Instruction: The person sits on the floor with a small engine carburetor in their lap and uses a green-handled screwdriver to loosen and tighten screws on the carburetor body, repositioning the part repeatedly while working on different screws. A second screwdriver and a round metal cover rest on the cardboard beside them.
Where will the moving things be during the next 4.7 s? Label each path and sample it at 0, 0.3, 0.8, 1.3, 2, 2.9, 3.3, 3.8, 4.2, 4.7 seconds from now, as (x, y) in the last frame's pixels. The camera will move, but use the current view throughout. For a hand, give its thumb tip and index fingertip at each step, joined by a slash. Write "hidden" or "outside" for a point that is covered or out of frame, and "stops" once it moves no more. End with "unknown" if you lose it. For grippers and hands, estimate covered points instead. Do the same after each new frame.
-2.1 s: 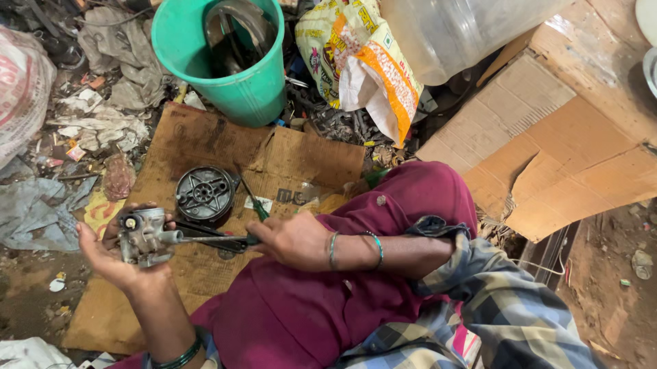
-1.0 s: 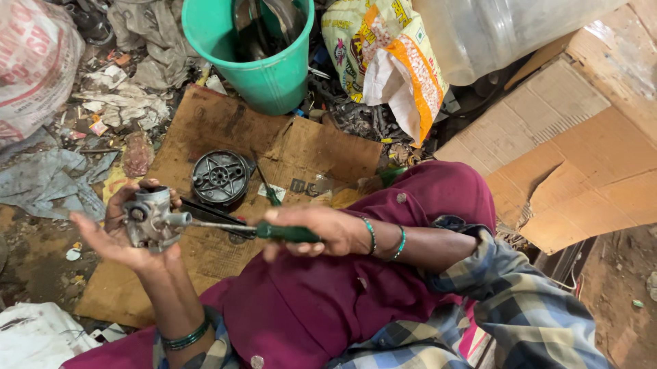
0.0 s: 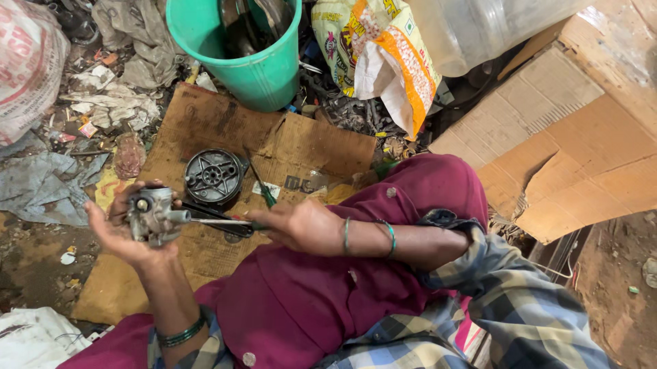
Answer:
grey metal carburetor: (153, 216) (155, 214) (169, 207) (157, 214) (167, 209) (179, 201) (170, 203) (184, 196) (177, 203) (177, 200)
long green-handled screwdriver: (248, 223) (247, 222) (252, 215) (256, 222) (262, 214) (272, 203) (267, 201) (273, 194) (270, 208) (266, 205)
left hand: (84, 208)/(138, 191) (85, 212)/(128, 188) (106, 198)/(153, 180) (81, 217)/(135, 188) (95, 206)/(145, 181) (113, 195)/(160, 172) (99, 202)/(149, 175) (123, 187)/(168, 167) (106, 201)/(155, 175) (111, 195)/(155, 173)
right hand: (268, 236)/(248, 216) (264, 228)/(249, 206) (280, 228)/(259, 208) (278, 203)/(265, 211) (284, 210)/(270, 216) (290, 209)/(277, 193) (291, 187)/(274, 187) (294, 203)/(285, 188) (293, 185)/(281, 209) (284, 212)/(278, 187)

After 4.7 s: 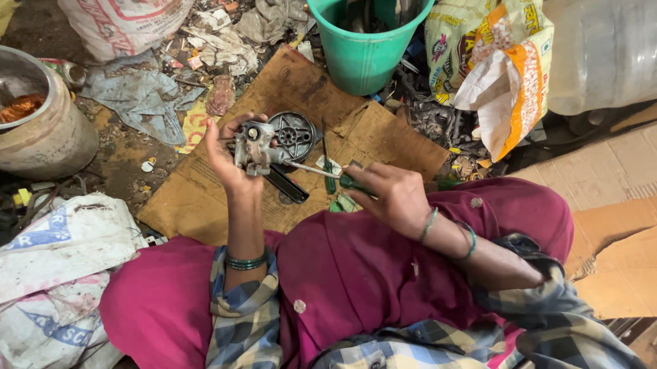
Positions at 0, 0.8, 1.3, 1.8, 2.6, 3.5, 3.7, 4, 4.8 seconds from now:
long green-handled screwdriver: (337, 177) (333, 182) (329, 179) (331, 199) (325, 192) (336, 180) (338, 175) (337, 173) (333, 185)
left hand: (206, 124)/(247, 117) (201, 125)/(244, 117) (212, 121)/(252, 118) (196, 133)/(245, 127) (191, 132)/(236, 124) (215, 122)/(253, 119) (215, 120)/(252, 116) (202, 124)/(245, 116) (194, 130)/(240, 119)
right hand: (352, 190)/(352, 164) (351, 190)/(341, 170) (346, 198)/(341, 173) (350, 194)/(326, 192) (346, 188)/(328, 196) (344, 197)/(347, 175) (346, 192)/(345, 167) (360, 169)/(343, 171) (353, 190)/(338, 185)

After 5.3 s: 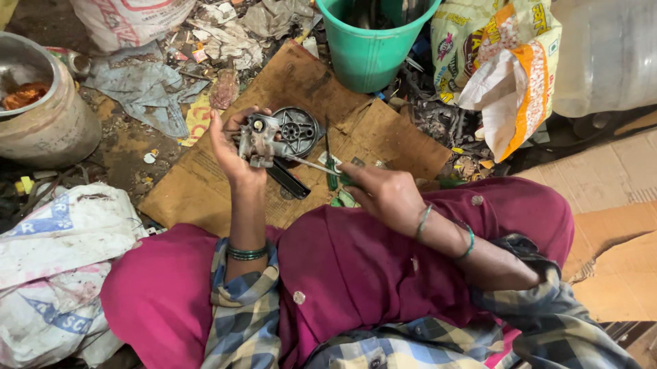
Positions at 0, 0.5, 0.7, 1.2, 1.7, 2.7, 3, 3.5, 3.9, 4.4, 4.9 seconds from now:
grey metal carburetor: (260, 139) (261, 130) (259, 131) (255, 131) (244, 141) (250, 148) (253, 145) (248, 140) (252, 142) (278, 153) (359, 192)
long green-handled screwdriver: (338, 174) (356, 151) (363, 143) (348, 165) (336, 179) (340, 179) (346, 166) (343, 177) (339, 185) (355, 185) hidden
left hand: (210, 116)/(254, 110) (212, 123)/(253, 108) (209, 122)/(257, 104) (207, 131)/(246, 104) (214, 130)/(238, 106) (200, 131)/(249, 114) (198, 130)/(251, 111) (196, 132)/(244, 107) (190, 130)/(250, 111) (207, 147)/(274, 106) (366, 278)/(364, 140)
right hand: (350, 192)/(343, 164) (377, 166)/(370, 148) (385, 167)/(386, 144) (364, 187)/(360, 160) (361, 201)/(351, 176) (361, 200)/(354, 174) (365, 188)/(359, 162) (366, 199)/(357, 171) (363, 205)/(352, 176) (363, 202)/(362, 183) (376, 200)/(376, 195)

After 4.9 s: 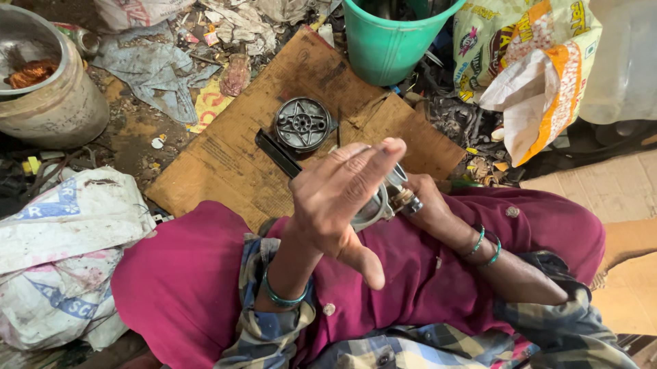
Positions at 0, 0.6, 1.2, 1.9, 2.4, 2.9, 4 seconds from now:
grey metal carburetor: (380, 199) (364, 177) (330, 141) (318, 121) (287, 133) (283, 132) (307, 139)
left hand: (383, 289)/(388, 144) (293, 214)/(359, 152) (274, 140)/(325, 110) (270, 100)/(305, 93) (243, 104)/(278, 104) (240, 102)/(269, 104) (293, 112)/(299, 120)
right hand: (387, 199)/(387, 194) (386, 182)/(385, 179) (387, 178)/(394, 160) (390, 174)/(402, 158) (397, 180)/(400, 154) (413, 193)/(414, 156) (402, 191)/(400, 163)

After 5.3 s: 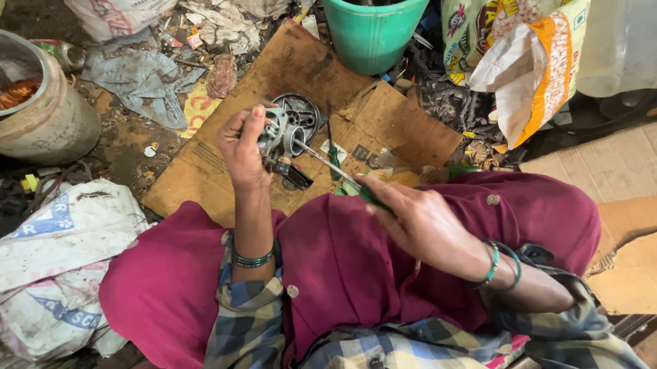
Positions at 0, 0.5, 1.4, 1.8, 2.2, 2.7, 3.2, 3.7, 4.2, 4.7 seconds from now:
grey metal carburetor: (280, 138) (294, 156) (287, 150) (281, 146) (268, 140) (284, 131) (354, 150) (339, 157) (262, 136) (266, 138)
long green-handled screwdriver: (349, 179) (374, 182) (374, 180) (366, 182) (347, 178) (368, 137) (391, 109) (355, 133) (363, 159) (370, 155)
left hand: (259, 110)/(266, 121) (285, 116)/(288, 130) (267, 109)/(279, 121) (260, 108)/(271, 119) (242, 106)/(261, 111) (238, 118)/(259, 118) (302, 147)/(339, 140) (316, 122)/(332, 128) (215, 120)/(245, 125) (214, 124)/(248, 129)
right hand: (369, 214)/(360, 176) (397, 203)/(391, 174) (404, 203)/(396, 176) (391, 202)/(386, 175) (372, 201)/(368, 174) (374, 176)/(373, 160) (374, 166)/(386, 143) (374, 172)/(383, 136) (392, 190)/(396, 160) (397, 192)/(397, 165)

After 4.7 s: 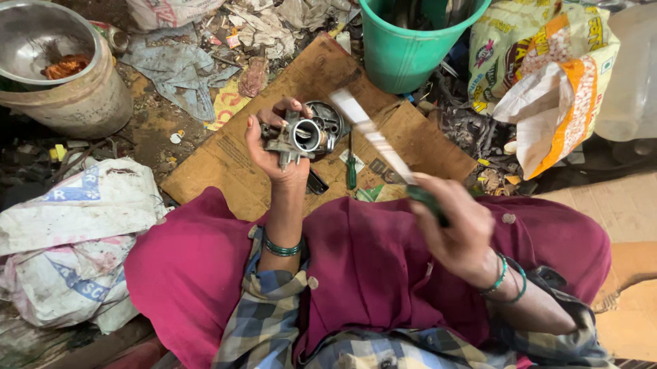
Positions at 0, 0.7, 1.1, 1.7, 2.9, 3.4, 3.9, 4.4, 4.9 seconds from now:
grey metal carburetor: (296, 137) (290, 138) (289, 139) (290, 139) (294, 138) (294, 138) (265, 140) (277, 138) (319, 125)
long green-handled screwdriver: (397, 164) (357, 184) (356, 181) (472, 164) (483, 158) (357, 174) (344, 178) (347, 172) (386, 157)
left hand: (249, 118)/(280, 126) (245, 119)/(276, 126) (244, 119)/(274, 127) (245, 119)/(276, 128) (249, 120)/(279, 127) (248, 121)/(276, 127) (222, 121)/(246, 122) (231, 121)/(267, 116) (287, 113)/(297, 104)
right hand: (419, 203)/(423, 176) (396, 212)/(391, 188) (395, 212)/(392, 186) (431, 202)/(442, 171) (438, 190)/(447, 162) (399, 200)/(392, 170) (367, 214)/(363, 177) (365, 210)/(362, 176) (407, 186)/(397, 162)

